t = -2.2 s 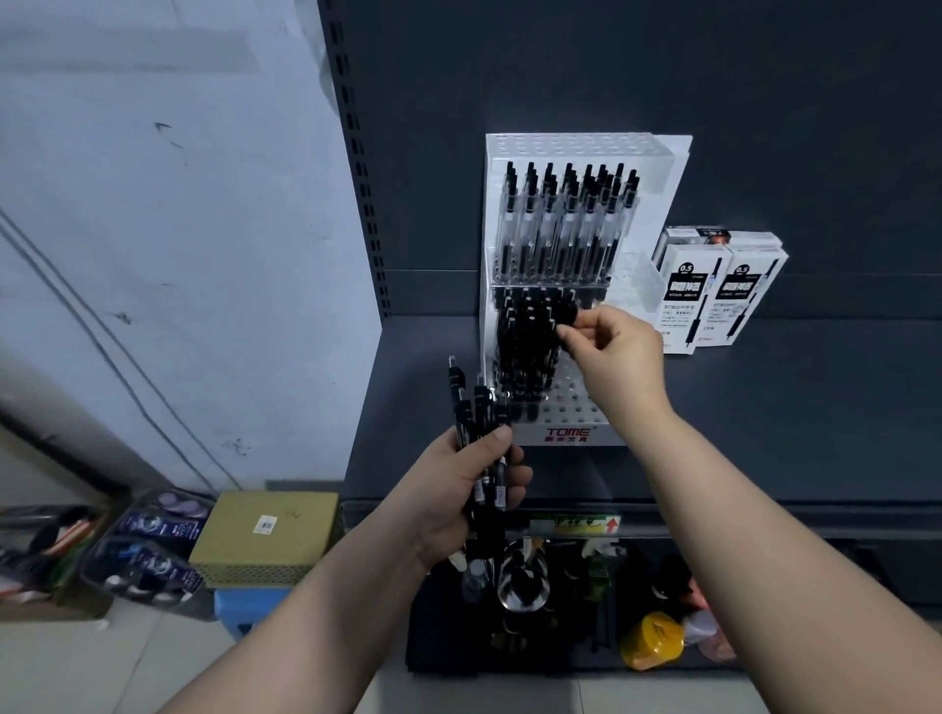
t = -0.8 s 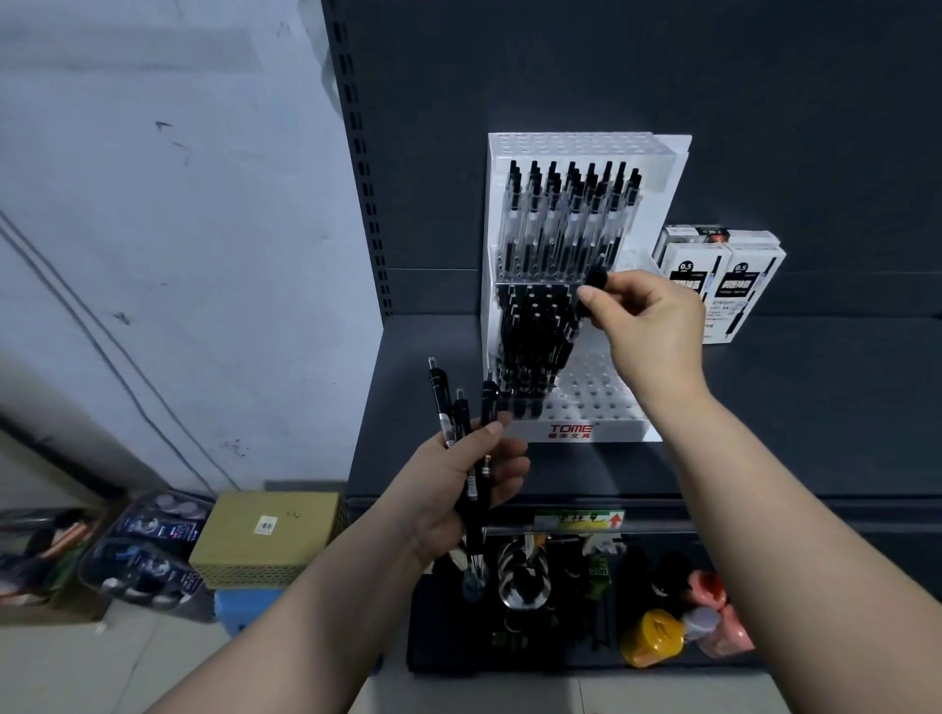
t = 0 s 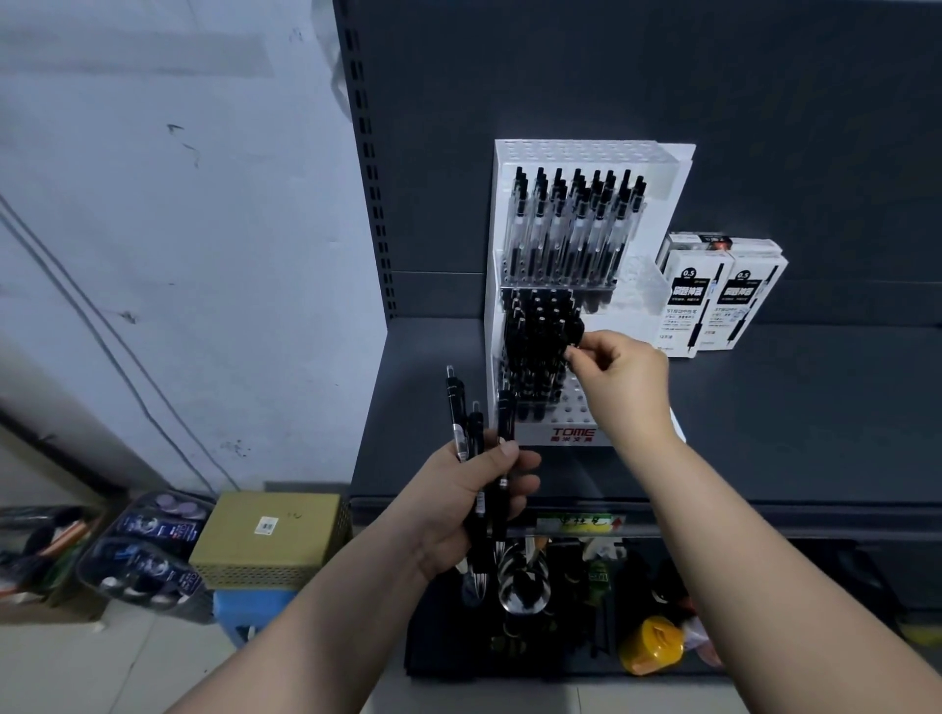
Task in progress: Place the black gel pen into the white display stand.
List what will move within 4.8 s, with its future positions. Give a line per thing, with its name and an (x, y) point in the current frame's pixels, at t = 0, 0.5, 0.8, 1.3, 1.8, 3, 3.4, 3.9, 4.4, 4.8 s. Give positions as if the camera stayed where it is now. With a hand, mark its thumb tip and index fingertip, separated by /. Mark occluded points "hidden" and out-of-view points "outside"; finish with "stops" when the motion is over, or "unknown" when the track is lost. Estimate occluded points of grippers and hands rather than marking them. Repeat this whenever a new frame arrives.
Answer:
bunch of black gel pens: (478, 468) (475, 459) (471, 463) (502, 471) (543, 471) hidden hidden hidden hidden hidden
black gel pen: (503, 453) (558, 420) (600, 330) (569, 367) hidden hidden hidden hidden hidden hidden
black gel pen: hidden hidden hidden hidden (564, 445) (588, 333) hidden hidden hidden hidden
black gel pen: hidden hidden hidden hidden hidden (560, 433) (644, 299) (581, 349) hidden hidden
left hand: (519, 448)/(515, 446) (527, 448)/(533, 448) (501, 424)/(507, 442) (518, 447)/(543, 426) (571, 463)/(598, 466) (566, 448)/(563, 445) (514, 403)/(497, 370) (509, 402)/(493, 373) (672, 436)/(665, 377) outside
right hand: (568, 346)/(568, 354) (575, 377)/(581, 390) (610, 299)/(616, 307) (574, 356)/(577, 359) (574, 414)/(571, 422) (564, 399)/(567, 401) (653, 277)/(650, 286) (585, 336)/(580, 341) (709, 426)/(738, 363) outside

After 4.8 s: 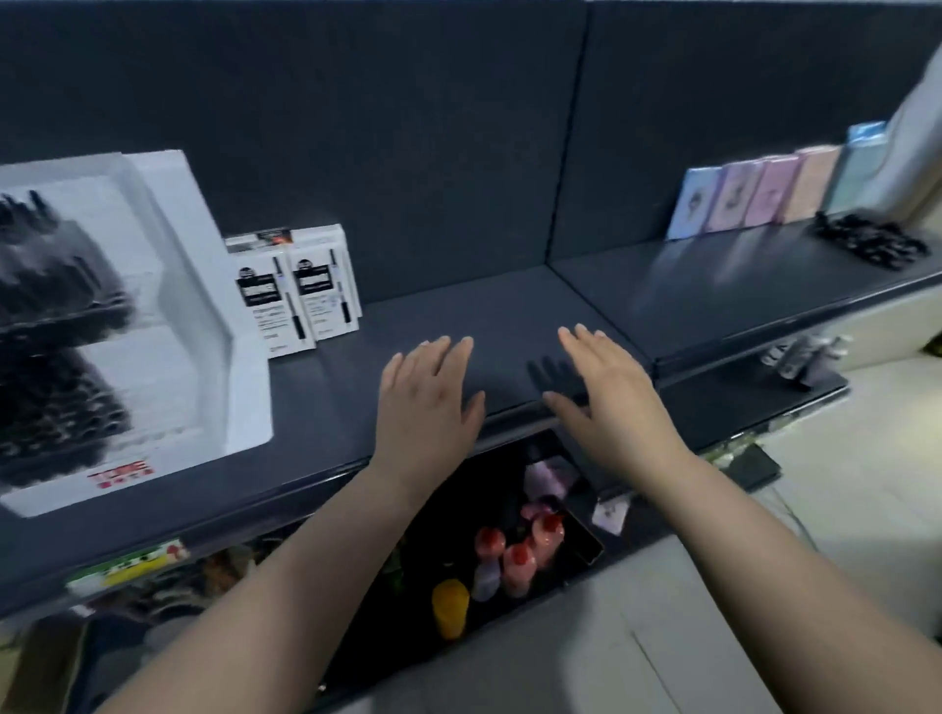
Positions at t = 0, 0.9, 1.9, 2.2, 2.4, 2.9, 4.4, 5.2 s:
bunch of black gel pens: hidden (850, 238) (850, 238) (846, 236) (844, 231) (907, 199) (509, 539) outside
bunch of black gel pens: hidden (884, 242) (884, 242) (883, 236) (871, 237) (919, 173) (460, 448) (65, 508)
left hand: (479, 396)/(462, 349) (851, 241)/(839, 213) (849, 229)/(819, 235) (845, 241)/(822, 238) (835, 240)/(813, 236) (890, 202)/(893, 210) (454, 494)/(511, 474) (9, 536)/(48, 552)
right hand: (546, 390)/(564, 322) (923, 272)/(940, 241) (895, 228)/(906, 217) (885, 238)/(887, 236) (883, 242)/(877, 231) (906, 182)/(918, 172) (455, 476)/(467, 489) (36, 530)/(23, 550)

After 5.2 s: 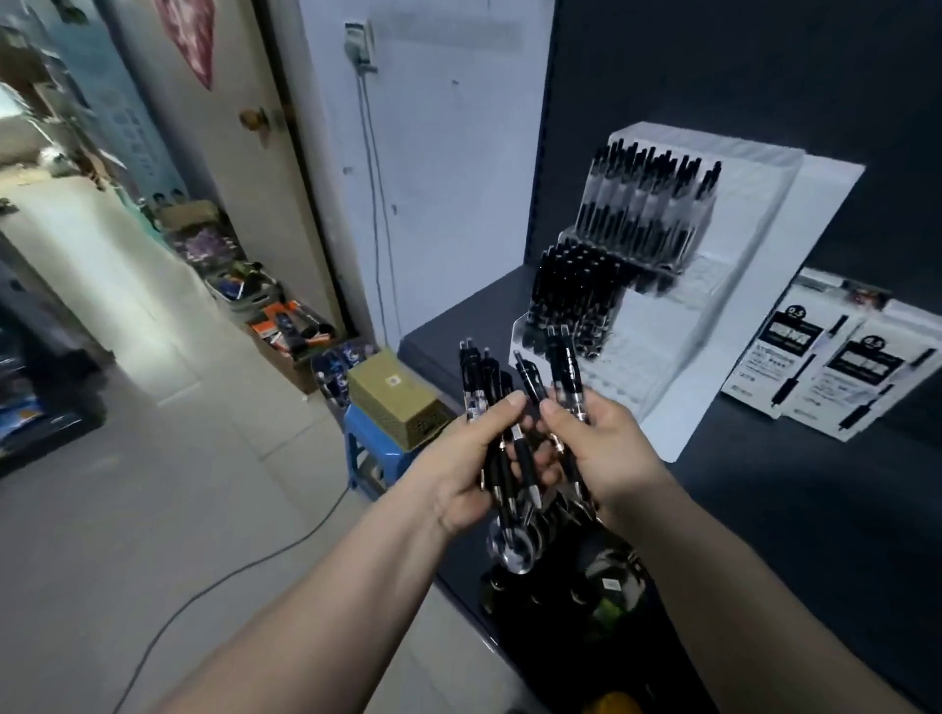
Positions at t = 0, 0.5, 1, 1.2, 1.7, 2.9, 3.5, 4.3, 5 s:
bunch of black gel pens: (493, 434) (498, 345) (490, 352) (480, 362) (475, 337) (469, 344) (484, 348) (484, 346) (497, 352)
bunch of black gel pens: (561, 405) (570, 319) (536, 346) hidden hidden hidden hidden hidden hidden
black gel pen: hidden hidden hidden (525, 353) (612, 333) (574, 294) hidden hidden hidden
black gel pen: hidden hidden hidden hidden hidden hidden (526, 361) (586, 315) hidden
left hand: (533, 396)/(536, 425) (528, 322)/(540, 337) (517, 334)/(550, 355) (510, 343)/(539, 371) (509, 330)/(498, 338) (496, 347)/(506, 354) (514, 357)/(518, 357) (514, 346)/(522, 346) (530, 352)/(528, 359)
right hand: (541, 403)/(529, 411) (552, 316)/(539, 334) (525, 341)/(519, 336) (503, 350)/(492, 349) (619, 312)/(601, 296) (533, 316)/(532, 319) (548, 335)/(535, 330) (596, 308)/(593, 307) (635, 292)/(624, 285)

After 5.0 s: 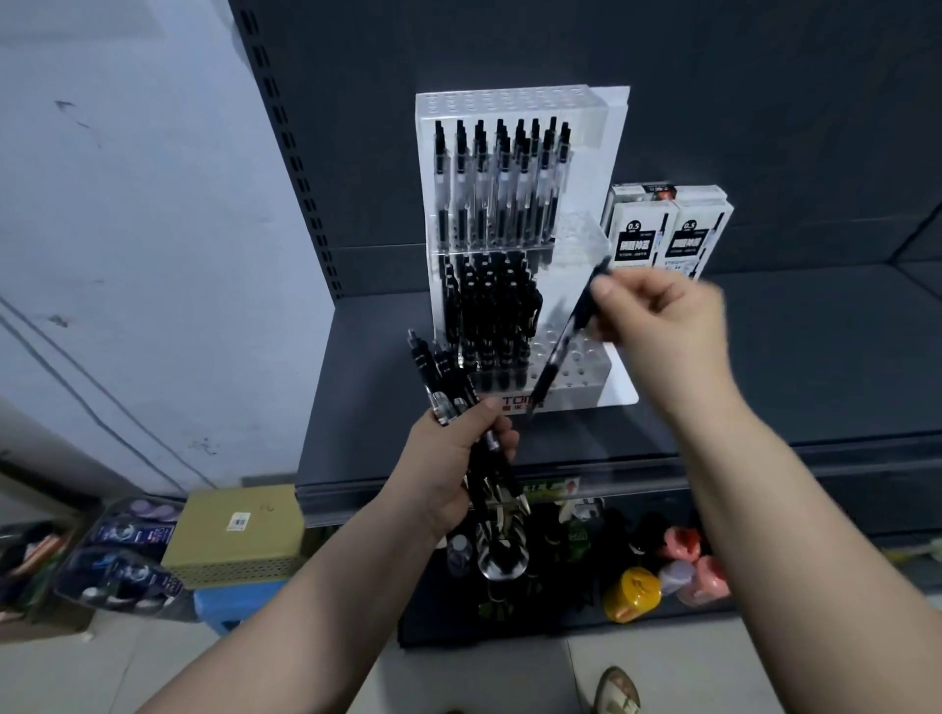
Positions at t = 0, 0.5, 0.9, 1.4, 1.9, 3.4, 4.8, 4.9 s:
bunch of black gel pens: (468, 427) (457, 422) (461, 414) (490, 431) (470, 408) stops
black gel pen: (568, 336) (546, 269) (536, 299) hidden hidden hidden hidden hidden
black gel pen: hidden hidden hidden (527, 405) (559, 270) hidden hidden hidden
black gel pen: hidden hidden hidden hidden hidden hidden (563, 299) (552, 317)
left hand: (500, 401)/(505, 410) (480, 408)/(474, 408) (488, 408)/(490, 410) (528, 415)/(530, 409) (493, 407)/(491, 400) (477, 405)/(490, 410) (478, 405)/(498, 398) (481, 404)/(499, 396)
right hand: (594, 283)/(590, 283) (556, 218)/(556, 226) (540, 276)/(540, 282) (527, 368)/(534, 377) (567, 237)/(575, 240) (555, 278)/(555, 285) (579, 281)/(565, 271) (564, 303)/(554, 305)

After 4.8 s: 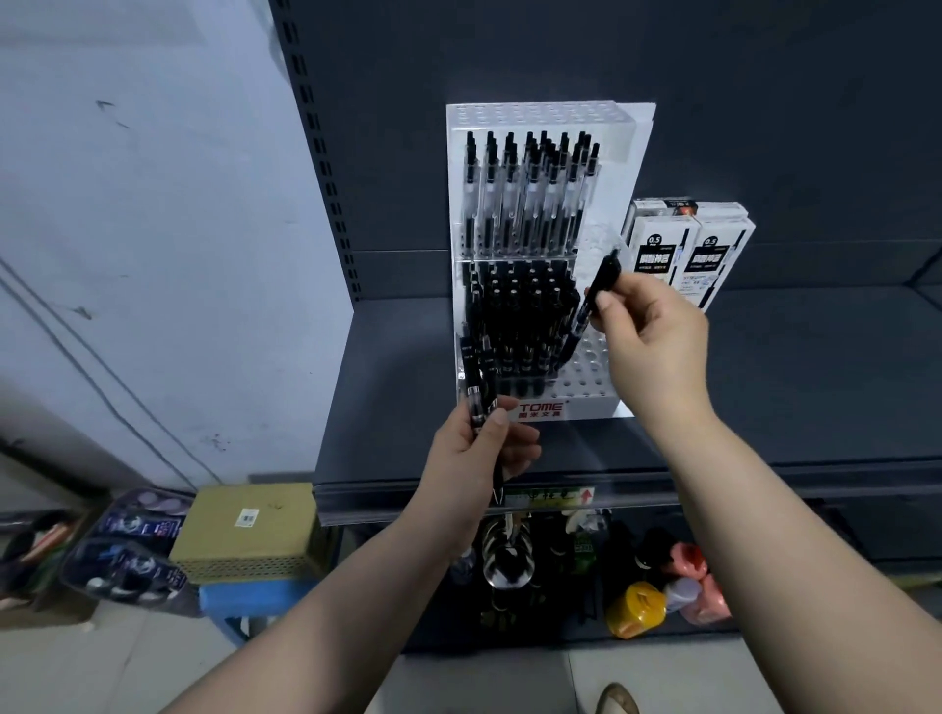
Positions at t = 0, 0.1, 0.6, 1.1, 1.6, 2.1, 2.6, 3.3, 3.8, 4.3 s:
black gel pen: (589, 309) (575, 327) (573, 328) hidden hidden hidden hidden hidden hidden hidden
black gel pen: hidden hidden (548, 410) (612, 265) (584, 303) (591, 292) (591, 292) hidden hidden hidden
black gel pen: hidden hidden (528, 411) (510, 392) (527, 388) (575, 383) (585, 350) (596, 284) (585, 315) hidden
left hand: (499, 411)/(519, 404) (502, 410)/(520, 403) (551, 432)/(563, 445) (530, 411)/(549, 406) (545, 403)/(569, 403) (573, 398)/(588, 400) (583, 390)/(583, 376) (483, 383)/(459, 345) (490, 388)/(448, 338) outside/(919, 372)
right hand: (604, 293)/(591, 282) (588, 313)/(577, 315) (546, 390)/(557, 402) (624, 246)/(614, 260) (585, 287)/(581, 298) (582, 362)/(581, 354) (577, 338)/(581, 342) (608, 267)/(601, 257) (599, 316)/(600, 300) outside

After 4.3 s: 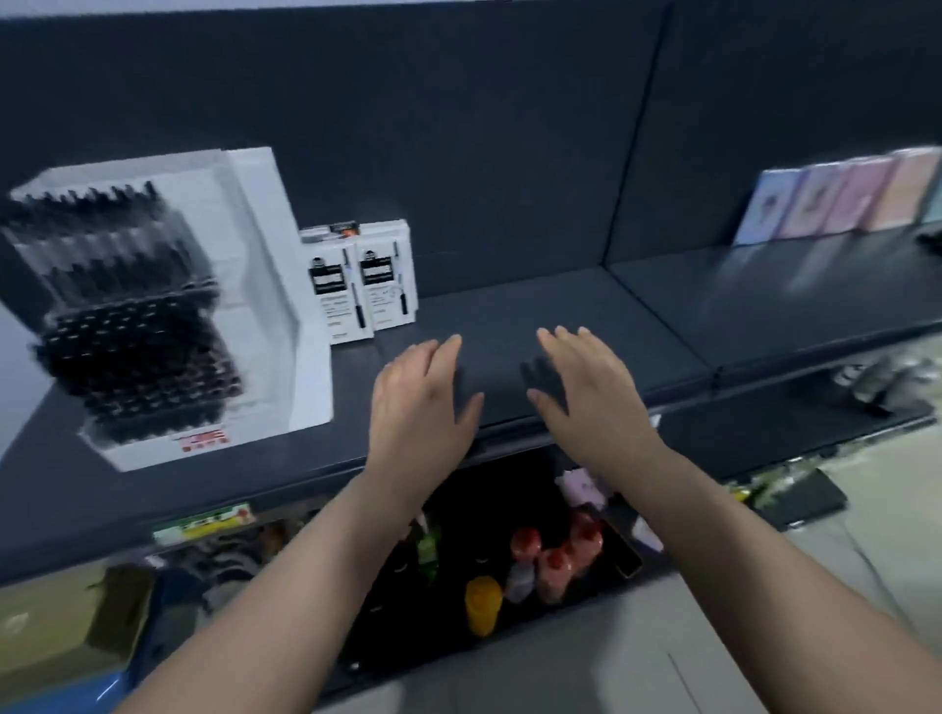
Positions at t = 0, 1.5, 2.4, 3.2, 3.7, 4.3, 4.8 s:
bunch of black gel pens: hidden outside (933, 236) outside outside outside outside
bunch of black gel pens: hidden outside outside outside outside outside (916, 263)
left hand: (476, 398)/(450, 343) outside/(940, 244) (936, 249)/(921, 240) outside outside outside (932, 308)/(940, 316)
right hand: (531, 387)/(544, 327) outside outside outside outside outside (903, 250)/(893, 249)

